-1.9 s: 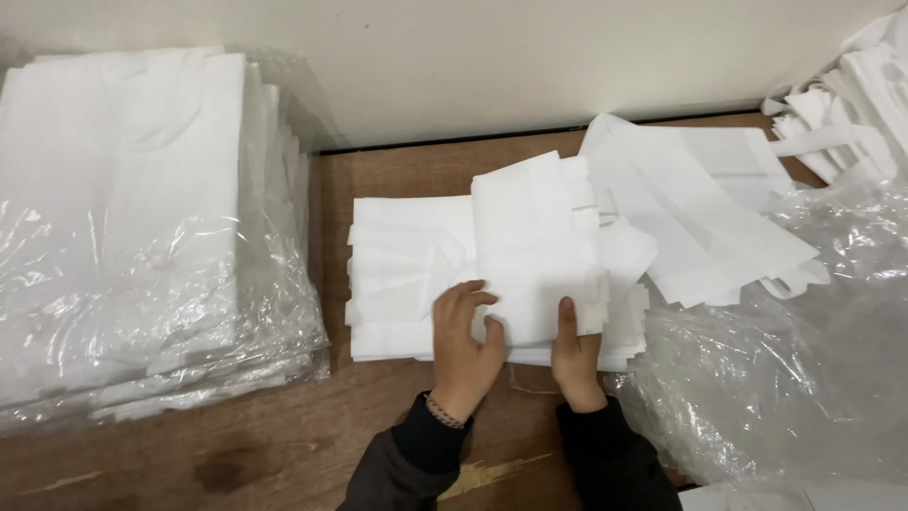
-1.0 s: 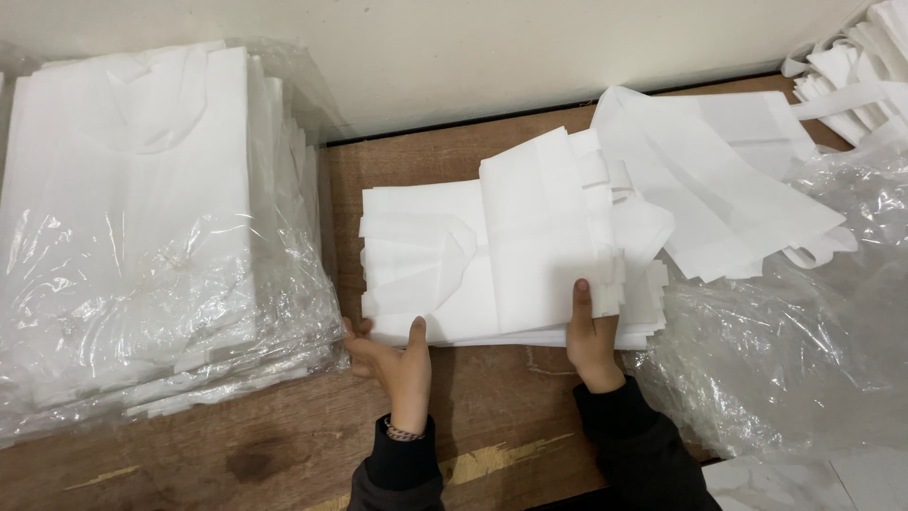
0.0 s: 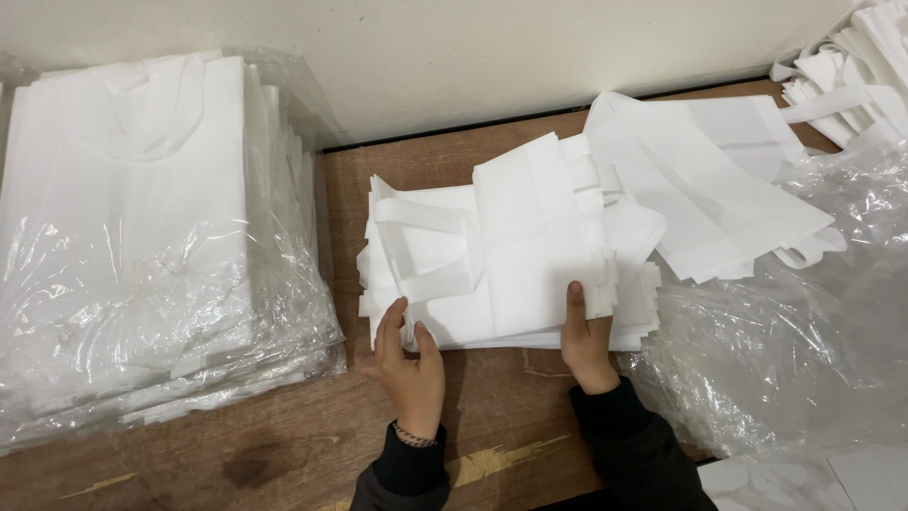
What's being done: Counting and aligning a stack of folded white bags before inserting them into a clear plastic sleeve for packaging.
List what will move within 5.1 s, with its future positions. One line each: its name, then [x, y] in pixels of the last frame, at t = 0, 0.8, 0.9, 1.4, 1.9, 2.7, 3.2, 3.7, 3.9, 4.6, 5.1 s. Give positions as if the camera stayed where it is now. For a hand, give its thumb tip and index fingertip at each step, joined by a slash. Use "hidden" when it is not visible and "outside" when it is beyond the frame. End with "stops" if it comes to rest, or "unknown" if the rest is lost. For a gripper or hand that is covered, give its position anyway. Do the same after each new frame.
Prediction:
left hand: [417, 328]/[403, 302] [456, 339]/[449, 297] [467, 342]/[464, 302] [513, 347]/[536, 304] [559, 330]/[598, 292] [545, 339]/[551, 299] [445, 323]/[455, 305] [402, 336]/[363, 321] [405, 335]/[364, 321] [411, 341]/[382, 302] [431, 323]/[413, 309]
right hand: [577, 282]/[581, 316] [575, 282]/[578, 318] [574, 283]/[578, 318] [574, 283]/[555, 296] [574, 290]/[566, 298] [563, 287]/[556, 285] [570, 288]/[562, 276] [566, 293]/[562, 281] [566, 292]/[555, 296] [565, 290]/[555, 288] [565, 288]/[557, 282]

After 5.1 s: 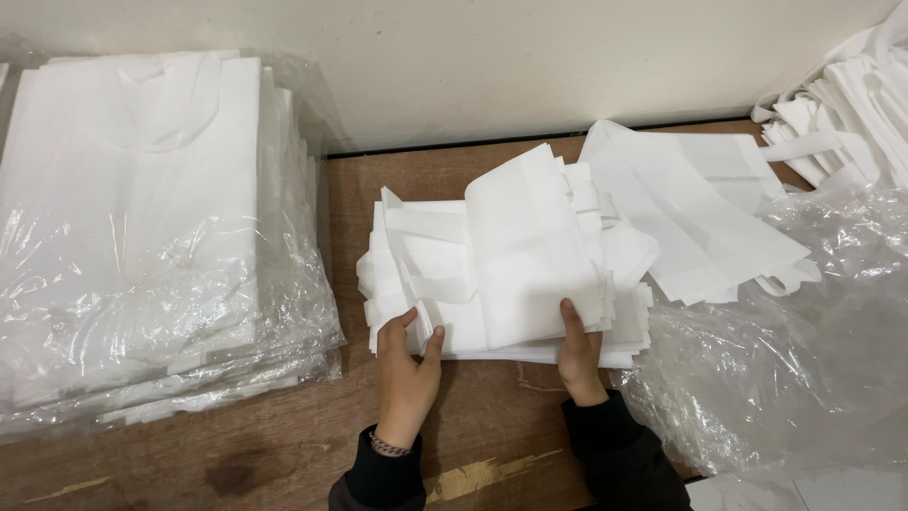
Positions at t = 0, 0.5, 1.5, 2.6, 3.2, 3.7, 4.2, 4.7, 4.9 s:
stack of folded white bags: [501, 270] [505, 269] [508, 270] [521, 267] [517, 267] stops
left hand: [437, 329]/[417, 314] [465, 342]/[433, 301] [471, 334]/[462, 295] [554, 318]/[573, 310] [552, 344]/[572, 321] [543, 349]/[547, 310] [403, 339]/[366, 321] [403, 336]/[366, 326] [401, 339]/[374, 327]
right hand: [566, 302]/[557, 296] [568, 301]/[563, 290] [566, 300]/[561, 287] [579, 300]/[578, 274] [551, 329]/[555, 292] [579, 294]/[565, 280] [574, 297]/[564, 278] [567, 297]/[553, 298] [569, 297]/[556, 288]

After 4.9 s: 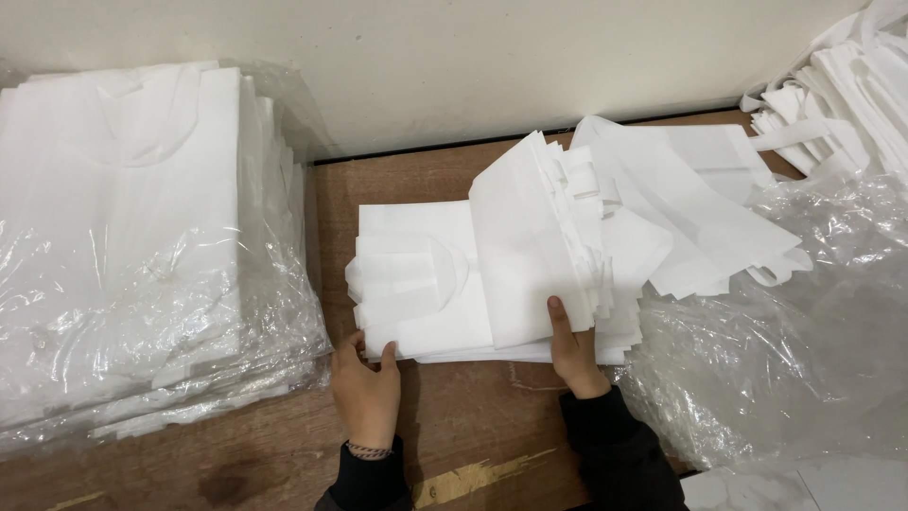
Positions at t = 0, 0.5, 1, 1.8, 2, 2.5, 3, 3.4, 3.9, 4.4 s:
left hand: [389, 344]/[362, 334] [382, 343]/[364, 335] [412, 349]/[402, 325] [414, 365]/[428, 334] [414, 364]/[429, 334] [426, 356]/[439, 331] [425, 350]/[412, 316] [436, 355]/[443, 315] [503, 337]/[507, 311] [560, 330]/[573, 305]

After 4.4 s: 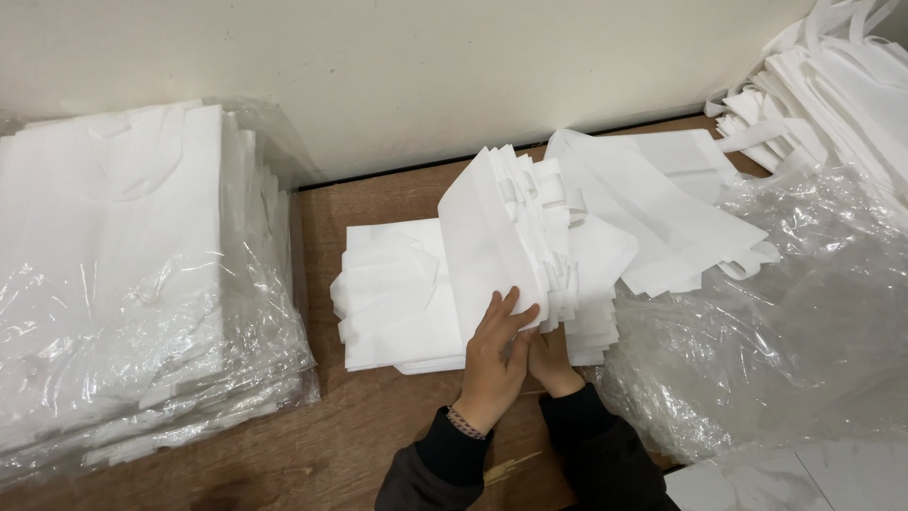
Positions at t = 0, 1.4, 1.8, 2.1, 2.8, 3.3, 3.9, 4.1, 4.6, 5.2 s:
left hand: [526, 332]/[537, 307] [529, 357]/[533, 298] [411, 349]/[399, 313] [379, 356]/[333, 337] [377, 360]/[349, 345] [383, 357]/[372, 346] [386, 362]/[380, 352] [376, 367]/[379, 350] [386, 361]/[389, 342] [398, 354]/[371, 329]
right hand: [533, 309]/[518, 296] [507, 305]/[508, 275] [512, 304]/[519, 272] [510, 306]/[507, 284] stops

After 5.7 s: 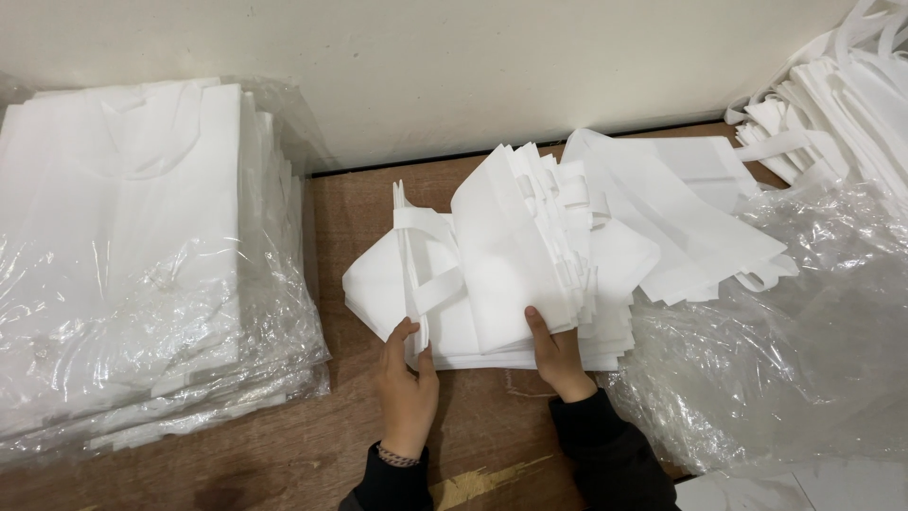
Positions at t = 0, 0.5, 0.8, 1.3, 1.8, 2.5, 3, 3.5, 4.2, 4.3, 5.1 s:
left hand: [421, 350]/[414, 324] [442, 351]/[443, 325] [463, 349]/[470, 326] [502, 341]/[514, 322] [564, 331]/[580, 311] [581, 335]/[571, 309] [523, 329]/[515, 296] [420, 341]/[371, 328] [418, 339]/[396, 323] [414, 338]/[399, 324] [426, 337]/[402, 315]
right hand: [530, 308]/[526, 286] [529, 308]/[534, 283] [528, 308]/[529, 286] [531, 306]/[516, 291] [534, 297]/[521, 287] [535, 301]/[524, 298] [524, 313]/[516, 313] [523, 312]/[522, 299] [517, 316]/[524, 297] stops

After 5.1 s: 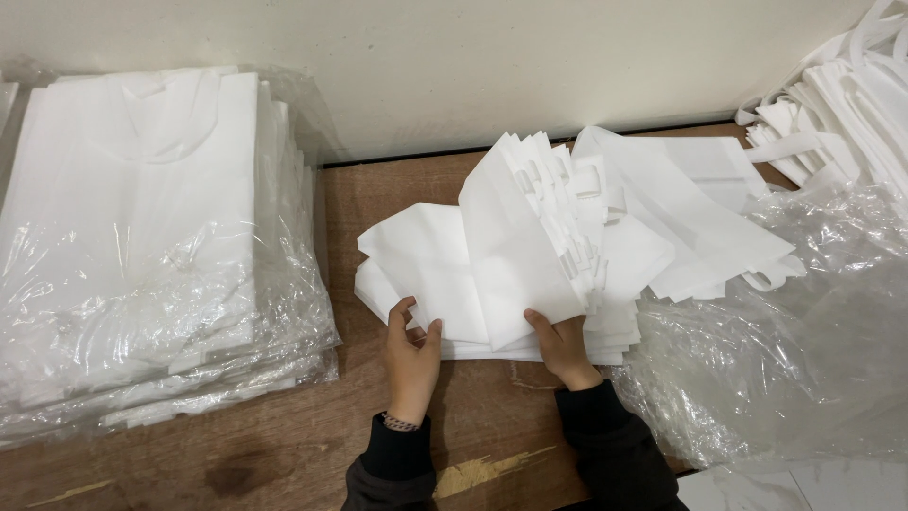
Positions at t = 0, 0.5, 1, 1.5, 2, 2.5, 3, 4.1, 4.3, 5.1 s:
left hand: [435, 323]/[412, 301] [444, 322]/[425, 298] [447, 328]/[432, 305] [452, 330]/[420, 299] [467, 332]/[449, 293] [513, 319]/[527, 267] [561, 329]/[561, 275] [448, 319]/[393, 308] [454, 331]/[397, 308] [449, 329]/[415, 302]
right hand: [526, 303]/[536, 282] [528, 297]/[528, 291] [537, 292]/[547, 276] [542, 297]/[545, 294] [545, 290]/[558, 274] [537, 287]/[549, 280] [549, 280]/[560, 271] [534, 287]/[575, 269] stops

